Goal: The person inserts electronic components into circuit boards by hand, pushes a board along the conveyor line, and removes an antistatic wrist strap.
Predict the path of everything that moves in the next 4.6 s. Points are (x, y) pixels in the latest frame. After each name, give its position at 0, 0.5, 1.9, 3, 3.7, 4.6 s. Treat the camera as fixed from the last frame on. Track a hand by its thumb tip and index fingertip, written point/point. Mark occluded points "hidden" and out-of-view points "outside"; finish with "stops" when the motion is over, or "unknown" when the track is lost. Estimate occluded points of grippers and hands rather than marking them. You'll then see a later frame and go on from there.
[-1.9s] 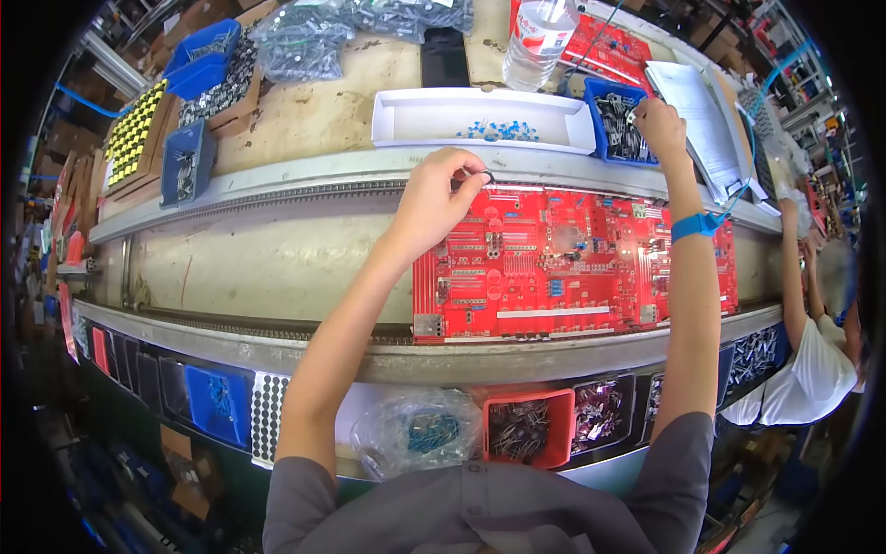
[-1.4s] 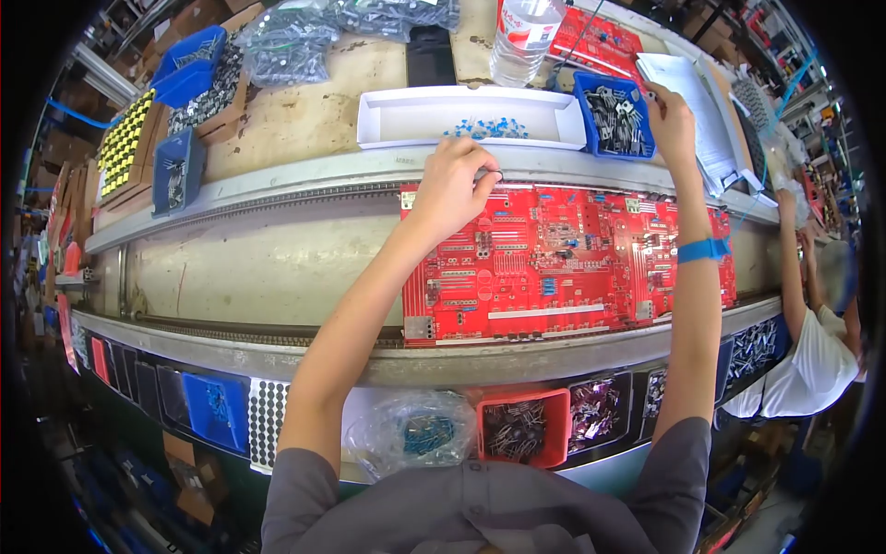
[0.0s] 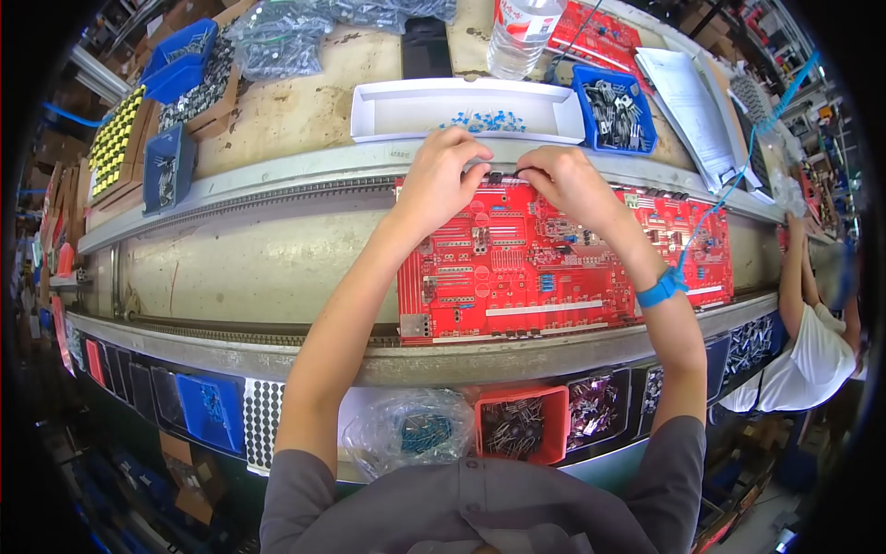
small metal-faced square component: hidden hidden (511, 176) (448, 334) stops
small metal-faced square component: hidden hidden hidden (647, 127) (553, 295) (466, 346)
left hand: (482, 168)/(485, 157) (473, 160)/(478, 151) (505, 186)/(512, 156) (443, 340)/(441, 332) stops
right hand: (528, 174)/(523, 167) (585, 128)/(584, 120) (567, 148)/(567, 138) (648, 128)/(654, 124) (568, 300)/(563, 283) (479, 348)/(472, 340)

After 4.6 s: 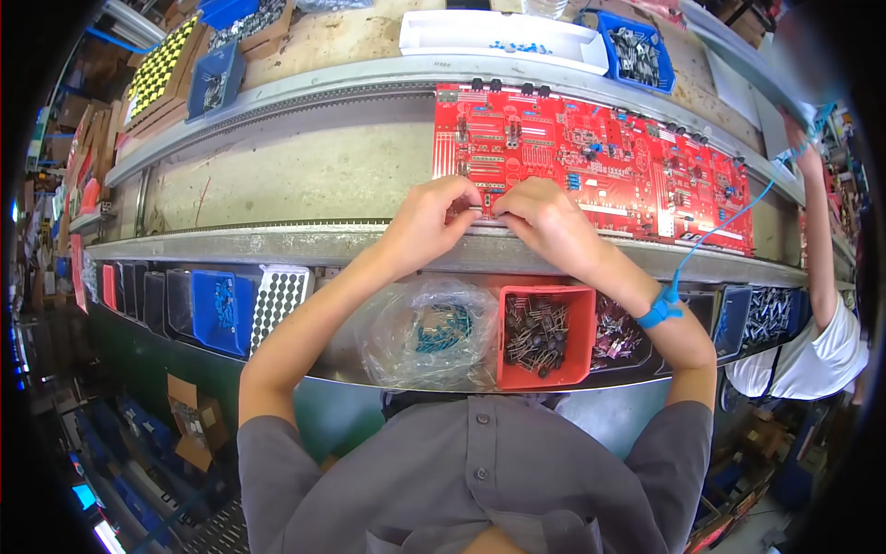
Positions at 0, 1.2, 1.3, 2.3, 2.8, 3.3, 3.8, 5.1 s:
left hand: (473, 213)/(473, 203) (484, 245)/(502, 221) (483, 246)/(502, 221) (395, 191)/(394, 162) (398, 188)/(398, 159) (403, 188)/(401, 162) (404, 185)/(403, 161) (409, 192)/(404, 162)
right hand: (508, 219)/(502, 208) (562, 343)/(565, 331) (561, 348)/(563, 337) (676, 67)/(671, 66) (662, 43)/(656, 48) (650, 37)/(647, 38) (657, 31)/(652, 27) (660, 10)/(652, 5)

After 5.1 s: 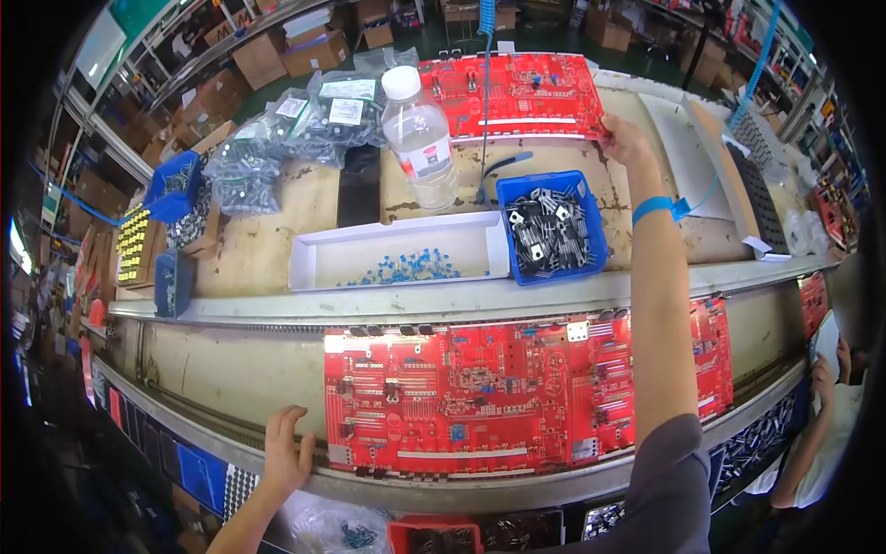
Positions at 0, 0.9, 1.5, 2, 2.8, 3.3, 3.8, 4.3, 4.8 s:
left hand: (309, 436)/(301, 413) (309, 436)/(303, 413) (309, 437)/(303, 412) (310, 438)/(304, 415) (309, 440)/(308, 423) (310, 448)/(311, 426) (314, 453)/(318, 430) (317, 455)/(321, 431) (319, 457)/(325, 435)
right hand: (602, 114)/(592, 110) (593, 118)/(594, 117) (608, 120)/(610, 116) (672, 222)/(658, 195) unknown

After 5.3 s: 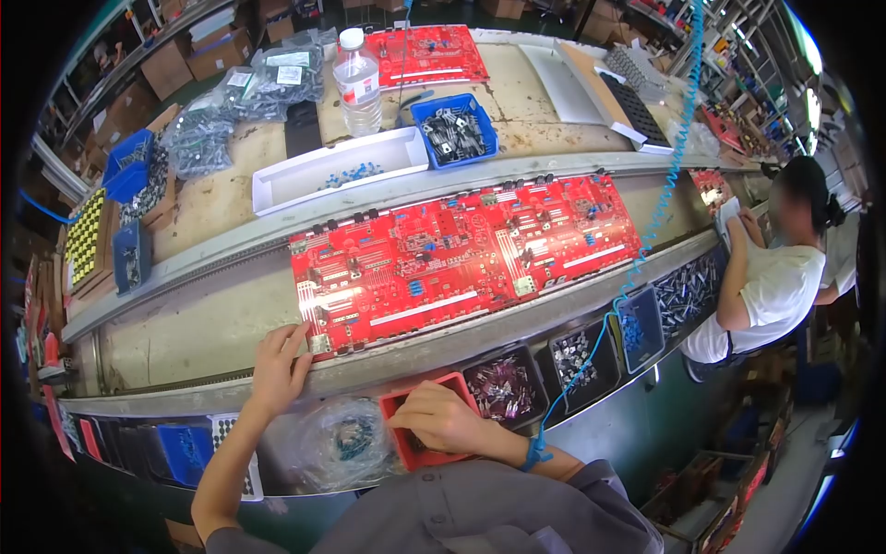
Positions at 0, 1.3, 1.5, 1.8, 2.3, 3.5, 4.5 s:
large red circuit board: (401, 270) (425, 267) (444, 261) (473, 253) (518, 243) (529, 242) (538, 236)
large red circuit board: (570, 231) (570, 231) (570, 231) (570, 231) (570, 231) (643, 214) (646, 212)
left hand: (305, 357)/(305, 327) (317, 352)/(327, 311) (336, 351)/(348, 307) (370, 343)/(384, 296) (430, 324)/(447, 277) (470, 321)/(463, 270) (465, 323)/(465, 271)
right hand: (409, 428)/(393, 421) (408, 427)/(393, 420) (407, 425)/(392, 421) (405, 426)/(395, 422) (405, 427)/(396, 422) (649, 250)/(655, 236) (659, 242)/(664, 234)

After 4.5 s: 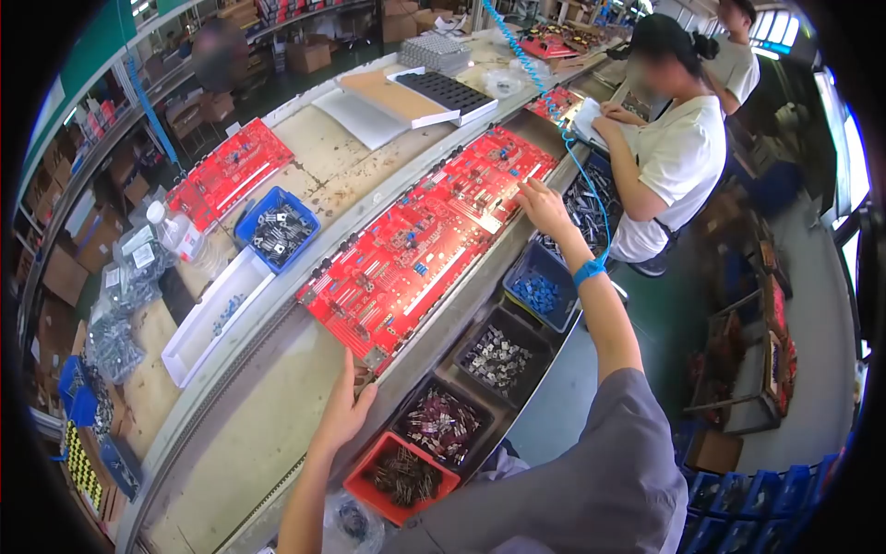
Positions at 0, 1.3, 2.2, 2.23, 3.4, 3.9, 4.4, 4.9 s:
left hand: (372, 387)/(345, 345) (373, 386)/(346, 345) (374, 387)/(344, 348) (374, 387)/(344, 348) (373, 385)/(332, 347) (374, 385)/(335, 350) (362, 378)/(338, 354) (354, 375)/(365, 374)
right hand: (517, 197)/(520, 186) (523, 203)/(522, 189) (524, 205)/(536, 178) (525, 205)/(536, 178) (524, 205)/(540, 183) (526, 204)/(541, 181) (528, 203)/(550, 197) (528, 203)/(549, 199)

